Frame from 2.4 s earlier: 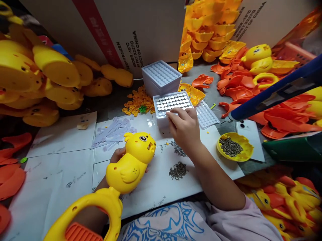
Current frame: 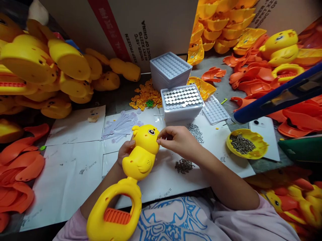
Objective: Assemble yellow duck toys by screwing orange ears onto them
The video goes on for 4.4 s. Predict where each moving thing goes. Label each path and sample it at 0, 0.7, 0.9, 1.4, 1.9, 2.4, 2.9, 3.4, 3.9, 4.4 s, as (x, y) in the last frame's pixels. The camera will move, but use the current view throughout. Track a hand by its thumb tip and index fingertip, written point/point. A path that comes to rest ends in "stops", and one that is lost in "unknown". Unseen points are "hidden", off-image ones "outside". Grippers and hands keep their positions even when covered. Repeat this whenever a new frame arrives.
yellow duck toy with loop handle: hidden (132, 167) (135, 168) (137, 168) (130, 164) (129, 141) (115, 147) (103, 153) (110, 162) (126, 168)
small yellow battery cover: hidden hidden hidden hidden hidden hidden hidden hidden (141, 133) (148, 138)
right hand: (159, 141)/(157, 141) (155, 139)/(151, 130) (155, 139)/(153, 131) (157, 141)/(155, 129) (149, 153)/(146, 134) (152, 175)/(157, 170) (141, 133)/(139, 136) (133, 115)/(135, 111) (140, 137)/(143, 130) (144, 135)/(150, 132)

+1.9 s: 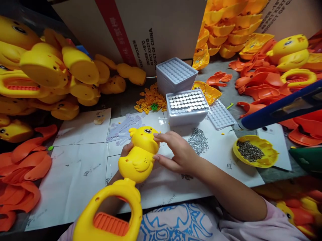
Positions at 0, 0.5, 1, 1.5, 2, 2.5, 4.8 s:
yellow duck toy with loop handle: (135, 167) (135, 145) (121, 150) (109, 155) (115, 165) (131, 171) (33, 233)
small yellow battery cover: hidden hidden hidden hidden (147, 137) (154, 142) hidden
left hand: (134, 140)/(149, 141) (120, 134)/(112, 132) unknown
right hand: (154, 157)/(152, 138) (159, 181)/(162, 175) (147, 137)/(145, 140) (138, 118)/(140, 114) (146, 141)/(149, 134) (151, 139)/(156, 136) (152, 165)/(140, 152)

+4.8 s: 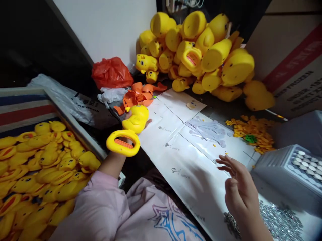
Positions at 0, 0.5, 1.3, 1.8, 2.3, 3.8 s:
yellow duck toy with loop handle: (132, 126) (143, 154) (207, 160) (215, 172) (202, 156) hidden
orange plastic ear: hidden (160, 107) (297, 171) (266, 166) (256, 151) hidden
left hand: (131, 112)/(140, 113) (148, 127)/(164, 126) (233, 138)/(237, 150) (230, 160)/(236, 162) (218, 137)/(228, 167) unknown
right hand: (227, 177)/(223, 157) (216, 168)/(224, 157) (321, 179)/(285, 164) (279, 163)/(255, 161) (267, 167)/(266, 154) outside

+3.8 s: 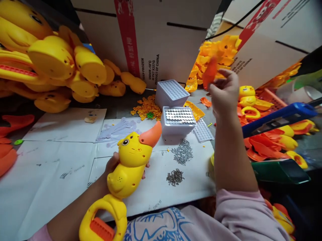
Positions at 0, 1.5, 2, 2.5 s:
yellow duck toy with loop handle: hidden (140, 187) (144, 179) (147, 177)
orange plastic ear: hidden (155, 141) (145, 137) (150, 139)
orange plastic ear: (210, 72) (168, 145) (162, 140) (164, 144)
blue electric screwdriver: (277, 119) (277, 119) (277, 119) (239, 147)
right hand: (206, 86)/(207, 83) (170, 141)/(174, 125) (270, 129)/(261, 122) (247, 151)/(246, 133)

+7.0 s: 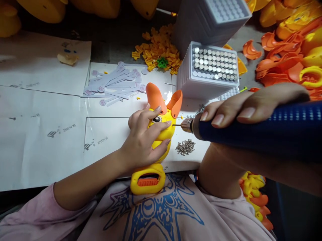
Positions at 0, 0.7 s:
left hand: (165, 138)/(169, 125) (167, 137)/(166, 119)

